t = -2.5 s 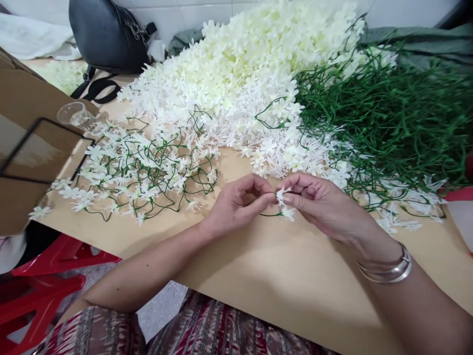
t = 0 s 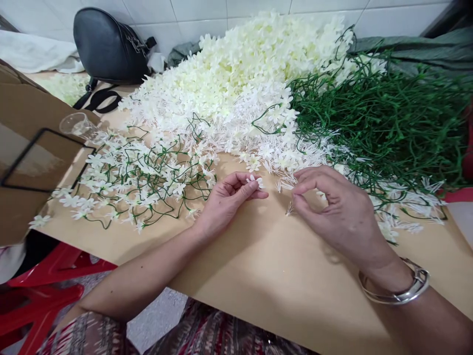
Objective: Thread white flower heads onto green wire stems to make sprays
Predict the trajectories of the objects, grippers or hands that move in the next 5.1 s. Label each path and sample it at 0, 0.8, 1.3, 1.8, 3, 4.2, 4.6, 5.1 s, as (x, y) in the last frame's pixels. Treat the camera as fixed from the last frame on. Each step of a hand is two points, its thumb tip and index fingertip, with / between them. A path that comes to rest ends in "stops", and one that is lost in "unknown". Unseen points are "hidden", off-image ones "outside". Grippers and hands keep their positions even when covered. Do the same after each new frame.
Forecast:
white flower head: (257, 182) (264, 186) (274, 194) (271, 190) (280, 194) (276, 193) (293, 180) (294, 233)
left hand: (262, 183)/(256, 183) (270, 187)/(258, 189) (277, 197)/(268, 197) (270, 193)/(263, 191) (273, 201)/(276, 202) (275, 198)/(270, 195) (265, 165)/(270, 154) (251, 154)/(252, 154)
right hand: (295, 194)/(295, 200) (284, 200)/(282, 203) (282, 191)/(281, 193) (275, 197)/(275, 199) (278, 198)/(277, 177) (272, 193)/(278, 195) (299, 184)/(298, 183) (300, 234)/(295, 242)

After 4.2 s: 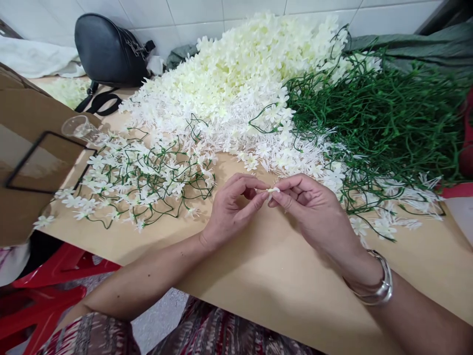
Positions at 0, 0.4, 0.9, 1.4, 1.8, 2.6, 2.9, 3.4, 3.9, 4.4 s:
green wire stem: hidden hidden hidden hidden (256, 23) (270, 217) (271, 218) (278, 218) stops
white flower head: (273, 190) (290, 178) (289, 229) (291, 235) (296, 234) (304, 204) (302, 208) (297, 211) (292, 209) (289, 207)
left hand: (271, 196)/(267, 193) (263, 164)/(267, 153) (249, 153)/(250, 153) (311, 94)/(308, 101) (295, 54)/(283, 58) (288, 207)/(285, 205) (290, 208)/(281, 207) (289, 211)/(284, 212) stops
right hand: (269, 191)/(274, 192) (295, 182)/(295, 181) (297, 231)/(292, 238) (303, 237)/(299, 244) (306, 233)/(303, 241) (302, 202)/(307, 203) (300, 205)/(305, 208) (297, 212)/(300, 214) (289, 208)/(296, 210) (287, 207)/(292, 210)

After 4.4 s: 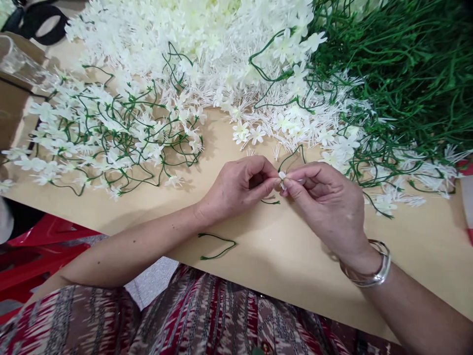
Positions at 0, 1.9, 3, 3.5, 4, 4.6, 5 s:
green wire stem: (268, 193) (262, 184) (232, 207) stops
white flower head: (283, 179) (280, 155) (249, 230) stops
white flower head: hidden hidden (324, 158) (319, 160) (314, 162) (251, 144) (252, 140)
left hand: (285, 181)/(275, 185) (283, 164)/(266, 167) (270, 193)/(263, 197) (258, 163)/(259, 162) (283, 179)/(281, 165) (263, 143)/(245, 149) (258, 144)/(252, 145)

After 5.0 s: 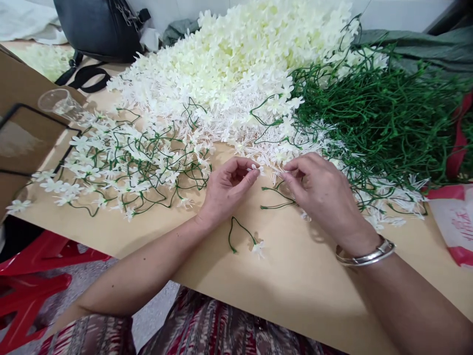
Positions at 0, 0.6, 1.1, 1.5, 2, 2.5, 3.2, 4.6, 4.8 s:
green wire stem: (240, 227) (240, 227) (240, 227) (240, 227) (240, 227) (240, 227) (240, 227) (264, 219) (264, 201)
white flower head: (259, 248) (259, 248) (259, 248) (259, 248) (259, 248) (259, 248) (259, 248) (292, 235) (290, 203)
white flower head: (257, 169) (261, 167) (268, 174) (274, 176) (268, 173) (266, 171) (271, 177) (299, 163) (282, 177)
left hand: (262, 172)/(257, 173) (262, 171)/(258, 167) (268, 177)/(267, 173) (269, 180)/(273, 177) (272, 177)/(263, 176) (274, 175)/(261, 174) (275, 180)/(271, 177) (284, 200)/(273, 201) (277, 183)/(267, 186)
right hand: (286, 172)/(284, 176) (285, 173)/(279, 174) (266, 179)/(274, 181) (266, 180)/(275, 169) (266, 176)/(273, 172) (270, 176)/(272, 176) (275, 177)/(275, 181) (290, 165)/(305, 160) (276, 181)/(289, 173)

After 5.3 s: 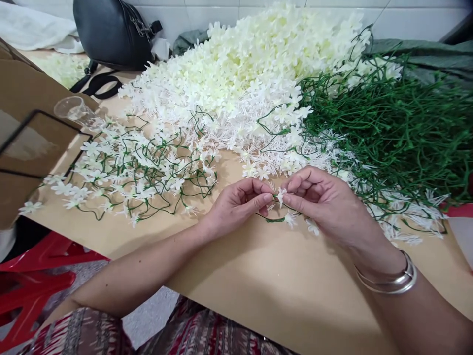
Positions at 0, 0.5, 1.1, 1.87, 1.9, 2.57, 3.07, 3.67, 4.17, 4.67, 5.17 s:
green wire stem: (287, 217) (287, 217) (287, 217) (287, 217) (287, 217) (287, 217) (287, 217) (287, 217) (307, 215) (244, 181) (276, 210)
left hand: (282, 198)/(270, 200) (282, 203)/(270, 207) (281, 197)/(271, 200) (280, 196)/(270, 200) (279, 195)/(269, 199) (279, 194)/(267, 200) (277, 192)/(267, 197) (264, 189)/(264, 174) (270, 201)/(275, 187) (253, 177)/(257, 182) (274, 187)/(266, 204)
right hand: (275, 198)/(289, 193) (272, 201)/(285, 202) (277, 197)/(299, 193) (274, 194)/(290, 188) (276, 193)/(289, 186) (271, 196)/(279, 197) (274, 190)/(275, 184) (291, 186)/(290, 191) (302, 195)/(304, 206) (281, 211)/(288, 217) (279, 266)/(264, 268)

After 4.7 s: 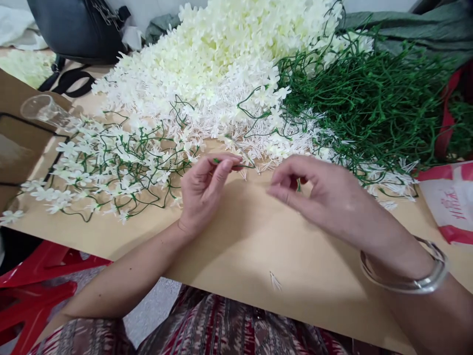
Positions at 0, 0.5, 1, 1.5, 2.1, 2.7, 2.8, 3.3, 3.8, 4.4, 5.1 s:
green wire stem: (220, 162) (255, 188) (266, 208) (270, 198) (255, 223) (255, 223) (255, 223) (255, 223) (255, 223) (255, 223) (268, 231)
white flower head: (300, 206) (300, 206) (300, 206) (307, 169) (277, 181) (262, 181) (262, 182) (266, 183) (272, 186) (274, 182) (304, 166)
thin white stamen piece: (275, 281) (275, 281) (275, 281) (275, 281) (285, 226) (292, 186) (291, 182) (274, 196) (272, 189) (274, 185) (299, 171)
left hand: (231, 159)/(239, 166) (251, 165)/(249, 186) (275, 204)/(269, 215) (268, 196)/(275, 203) (271, 191)/(266, 179) (265, 185)/(258, 168) (265, 185)/(256, 171) (270, 185)/(260, 179) (270, 192)/(269, 192) (272, 194)/(272, 188) (281, 225)/(275, 228)
right hand: (263, 190)/(270, 195) (269, 245)/(255, 249) (308, 199)/(308, 198) (312, 170)/(308, 172) (282, 184)/(282, 180) (294, 187)/(298, 197) (293, 184)/(293, 193) (261, 195)/(276, 202) (265, 193)/(276, 200) (277, 183)/(279, 180) (298, 167)/(314, 167)

